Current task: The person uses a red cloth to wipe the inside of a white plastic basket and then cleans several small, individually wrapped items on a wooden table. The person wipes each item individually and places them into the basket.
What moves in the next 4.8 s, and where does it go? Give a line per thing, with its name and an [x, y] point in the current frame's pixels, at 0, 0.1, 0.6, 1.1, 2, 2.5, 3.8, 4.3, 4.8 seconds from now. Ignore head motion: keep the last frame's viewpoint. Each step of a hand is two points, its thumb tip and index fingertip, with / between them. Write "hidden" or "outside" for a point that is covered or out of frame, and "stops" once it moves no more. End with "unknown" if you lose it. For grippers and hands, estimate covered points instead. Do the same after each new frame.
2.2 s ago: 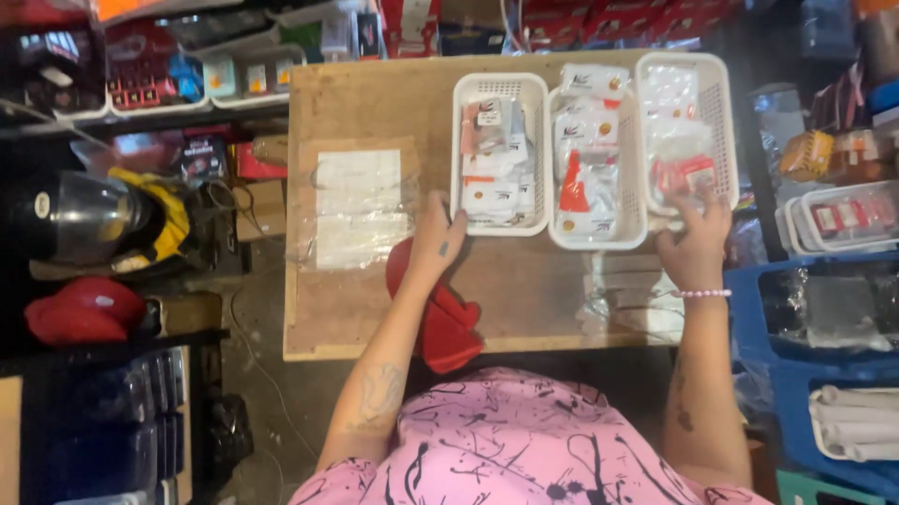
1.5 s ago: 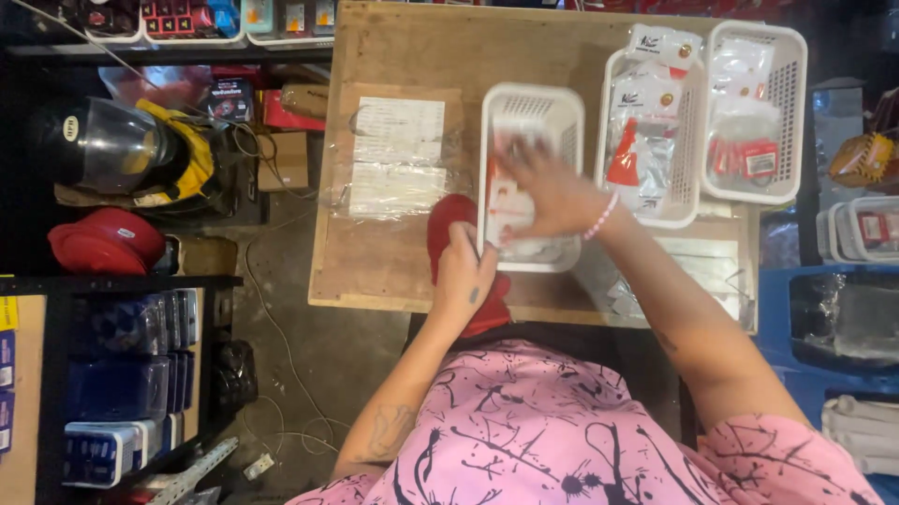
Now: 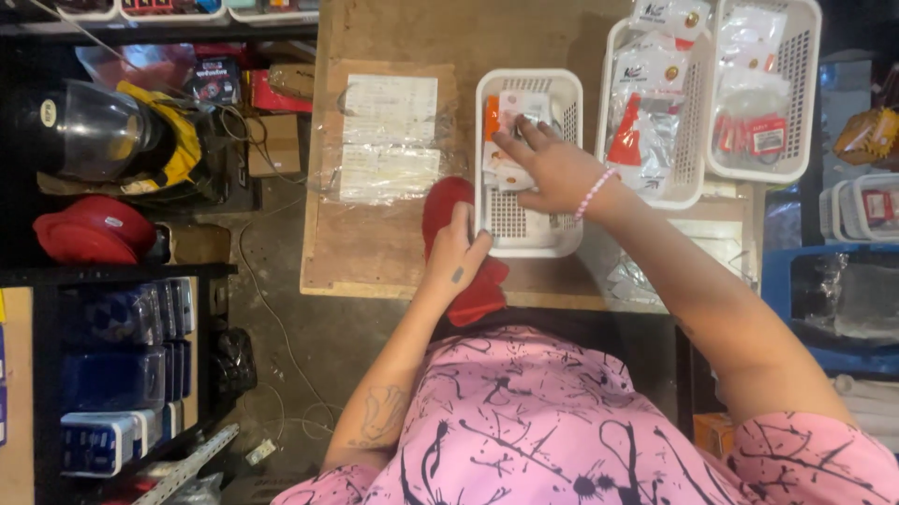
stack of white and orange packets: [515, 140] [516, 131] [514, 138] [514, 113] [445, 155] [425, 144] [407, 151] stops
white paper slip: [551, 224] [551, 224] [551, 224] [551, 224] [551, 224] hidden [524, 182] [399, 223] [392, 210]
small metal piece: hidden [545, 218] [545, 218] [545, 218] [545, 218] hidden [558, 204] [464, 258] hidden
left hand: [487, 234]/[476, 224] [486, 234]/[475, 224] [484, 231]/[473, 221] [487, 226]/[476, 214] [436, 130]/[431, 123] [430, 124]/[372, 91] [505, 170]/[511, 161] [389, 231]/[383, 229] [373, 220]/[370, 213]
right hand: [517, 202]/[495, 136] [524, 181]/[495, 129] [511, 212]/[491, 138] [514, 164]/[500, 94] [444, 197]/[412, 175] [548, 214]/[522, 188] [571, 206]/[589, 172] [473, 269]/[473, 262] [426, 212]/[417, 197]

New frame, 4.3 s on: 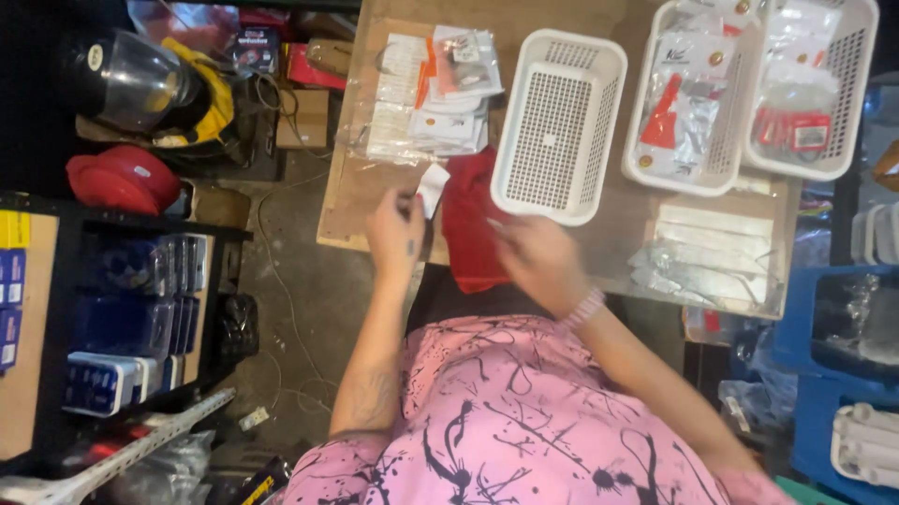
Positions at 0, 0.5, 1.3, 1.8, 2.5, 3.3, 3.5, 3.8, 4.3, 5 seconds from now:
white plastic basket: [558, 128] [558, 128] [553, 111] [514, 117] [537, 166] [451, 179] [464, 175] [481, 191] [486, 208] [479, 222]
white basket of orange and white packets: [688, 95] [688, 95] [688, 95] [688, 95] [688, 95] [688, 95] [695, 99] [652, 121] [669, 116] [669, 116]
white basket of red packets: [808, 87] [808, 87] [808, 87] [808, 87] [808, 87] [808, 87] [808, 87] [808, 87] [808, 87] [681, 101]
red cloth: [472, 222] [472, 222] [472, 222] [482, 260] [524, 235] [515, 182] [529, 184] [540, 195] [541, 222] [530, 230]
left hand: [418, 197]/[411, 196] [405, 184]/[402, 177] [499, 169]/[485, 137] [443, 142]/[416, 90] [454, 230]/[461, 187] [358, 239]/[365, 211] [367, 232]/[375, 204] [392, 231]/[401, 205] [390, 245]/[410, 226] [389, 252]/[403, 230]
right hand: [500, 242]/[501, 233] [456, 184]/[450, 168] [537, 208]/[559, 204] [488, 261]/[503, 237] [548, 212]/[555, 194] [634, 213]/[669, 177] [669, 183]/[676, 182] [655, 207]/[655, 202] [756, 175]/[772, 167] [665, 195]/[688, 186]

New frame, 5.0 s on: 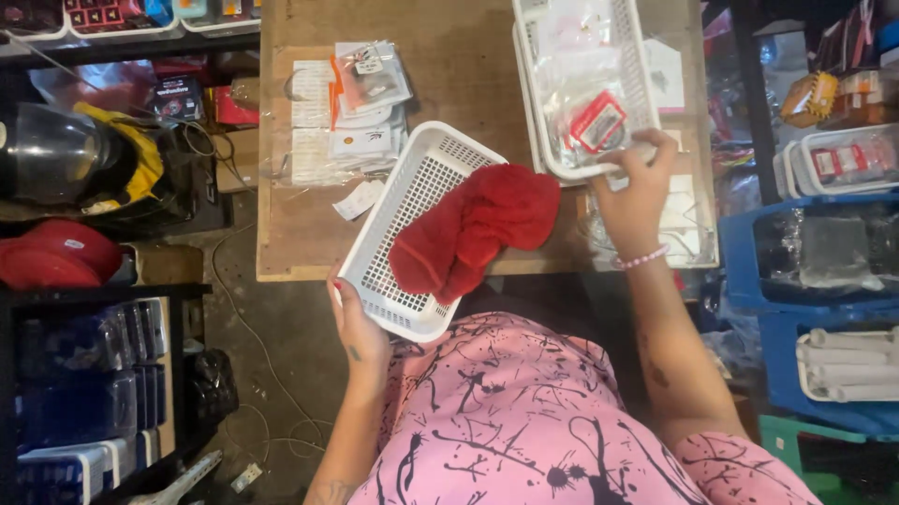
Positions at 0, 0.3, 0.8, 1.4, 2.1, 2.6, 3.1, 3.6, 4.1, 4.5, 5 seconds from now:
white plastic basket: [421, 230] [415, 229] [502, 190] [513, 158] [523, 161] [517, 158] [532, 175] [535, 163] [548, 174] [543, 161] [549, 178]
white basket of orange and white packets: [569, 95] [569, 95] [619, 79] [636, 63] stops
white basket of red packets: [587, 79] [586, 82] [652, 70] [667, 59] stops
red cloth: [473, 227] [467, 227] [552, 190] [547, 150] [504, 142] [504, 191] [508, 158] [476, 151] [461, 105] [482, 151] [480, 144]
left hand: [337, 276]/[349, 253] [331, 278]/[344, 253] [426, 231]/[419, 228] [469, 217]/[452, 202] [463, 218]/[468, 196] [468, 216]/[466, 199] [453, 126]/[459, 107] [443, 128]/[449, 103] [456, 151]/[448, 128] [455, 162]/[441, 126] [449, 93]/[473, 120]
right hand: [594, 169]/[611, 156] [548, 184]/[582, 140] [629, 160]/[647, 155] [526, 187]/[554, 136] [492, 167]/[495, 146] [481, 220]/[507, 204] [499, 204]/[512, 181] [469, 181]/[470, 158] [444, 135]/[459, 92] [466, 174]/[472, 147] [455, 175]/[469, 129]

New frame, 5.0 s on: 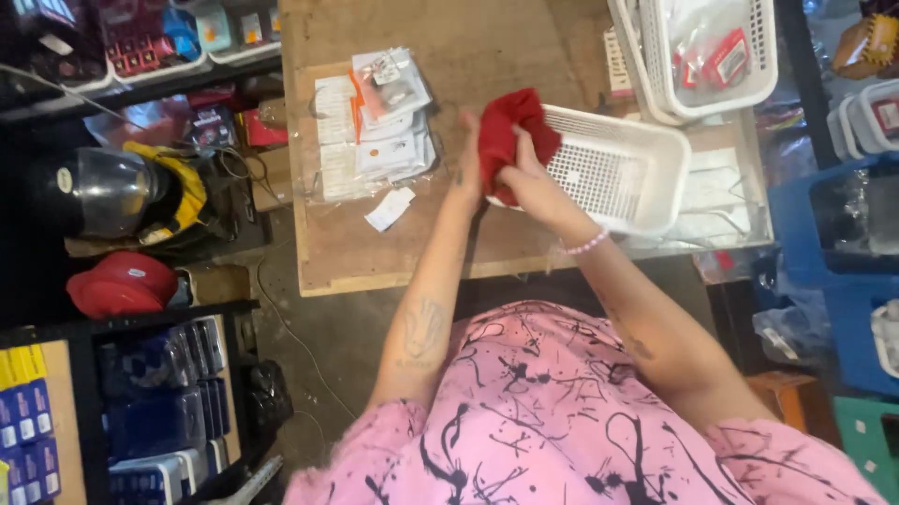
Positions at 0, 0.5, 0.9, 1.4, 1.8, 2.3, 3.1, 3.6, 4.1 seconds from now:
white plastic basket: [590, 170] [585, 163] [587, 163] [570, 189] [561, 200] [534, 204] [547, 224] [520, 229] [534, 226]
red cloth: [514, 140] [505, 162] [535, 141] [497, 143] [518, 151] [521, 163] [541, 167] [565, 157] [595, 101]
left hand: [478, 91]/[503, 114] [472, 102]/[491, 87] [478, 155]/[473, 121] [474, 169]/[473, 136] [476, 191]/[473, 152] [475, 210]/[470, 168] [472, 225]/[459, 185] [439, 238]/[431, 205] [510, 208]/[502, 169]
right hand: [490, 175]/[500, 125] [520, 210]/[503, 158] [530, 124]/[543, 115] [495, 141]/[491, 115] [528, 162]/[518, 125] [487, 175]/[486, 142] [507, 175]/[525, 154] [576, 155]/[577, 114] [595, 113]/[613, 53]

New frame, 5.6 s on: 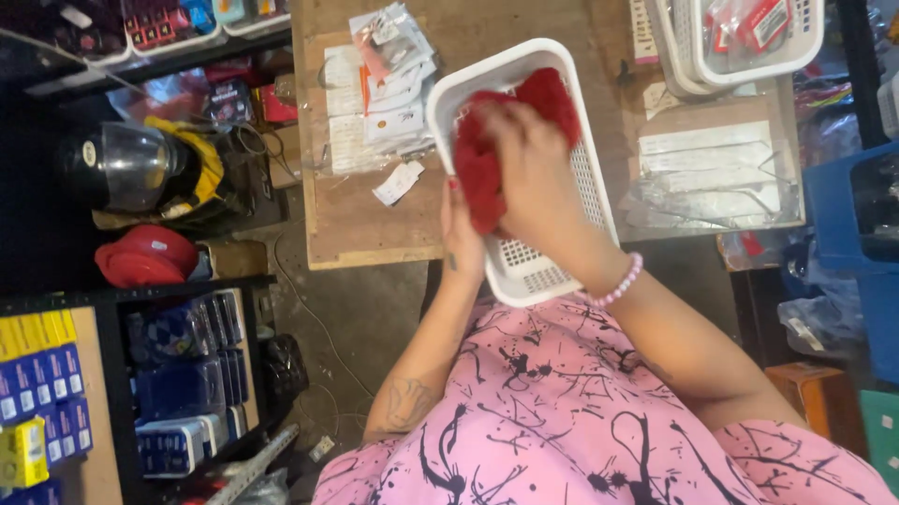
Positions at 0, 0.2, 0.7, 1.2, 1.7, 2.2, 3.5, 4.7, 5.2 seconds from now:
white plastic basket: [523, 171] [525, 177] [520, 187] [521, 188] [515, 168] [517, 160] [695, 132] [639, 194] [551, 157]
red cloth: [508, 143] [517, 137] [519, 150] [529, 214] [538, 249] [781, 184] [778, 191] [746, 216] [665, 245]
stack of white and orange packets: [395, 80] [395, 80] [395, 80] [395, 80] [395, 80] [395, 80] [395, 80] [414, 121] [411, 114]
left hand: [458, 170]/[458, 155] [466, 179]/[463, 155] [490, 186]/[455, 151] [484, 189]/[457, 164] [475, 162]/[448, 144] [438, 166]/[440, 135] [287, 67]/[223, 70] [440, 106]/[438, 70] [536, 160]/[495, 102]
right hand: [479, 165]/[486, 104] [458, 184]/[461, 147] [491, 180]/[522, 105] [497, 249]/[524, 186] [518, 280]/[515, 269] [554, 266]/[562, 226] [721, 187]/[733, 164] [670, 238]/[714, 182] [661, 190]/[660, 176]

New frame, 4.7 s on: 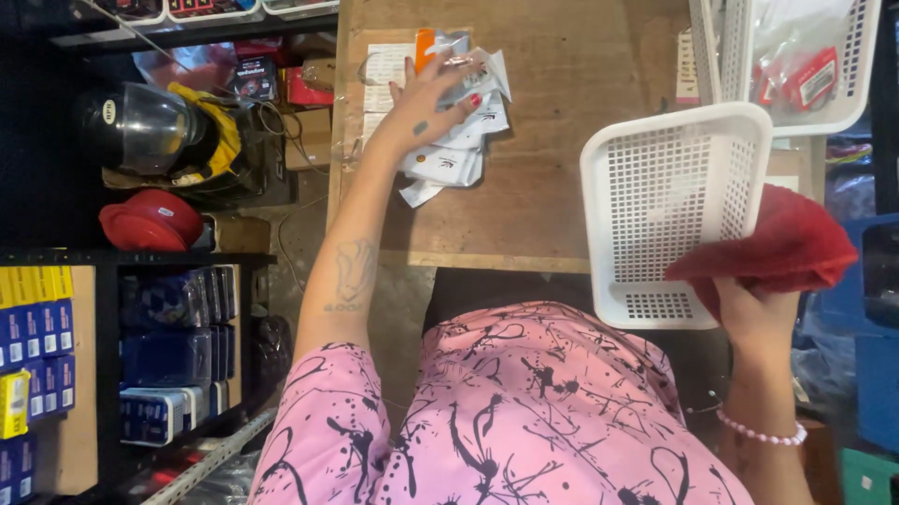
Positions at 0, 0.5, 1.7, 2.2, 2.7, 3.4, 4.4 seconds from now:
white plastic basket: [674, 215] [619, 165] [575, 208] [588, 108] [660, 26] [637, 50] [637, 50]
red cloth: [773, 250] [689, 267] [583, 198] [677, 175] [704, 255] [583, 208] [666, 233]
small clear wrapped packet: [466, 77] [453, 66] [453, 66] [453, 66] [453, 66] [447, 67] [522, 175]
left hand: [482, 100]/[483, 65] [587, 167]/[542, 104] [554, 232]/[590, 200] [542, 37]/[562, 22] outside [445, 82]/[424, 77] [503, 195]/[485, 162]
right hand: [694, 262]/[743, 213] [693, 214]/[694, 200] [544, 237]/[568, 163] [635, 247]/[637, 236] [719, 265]/[722, 251] [605, 200]/[622, 191] [703, 226]/[713, 234]

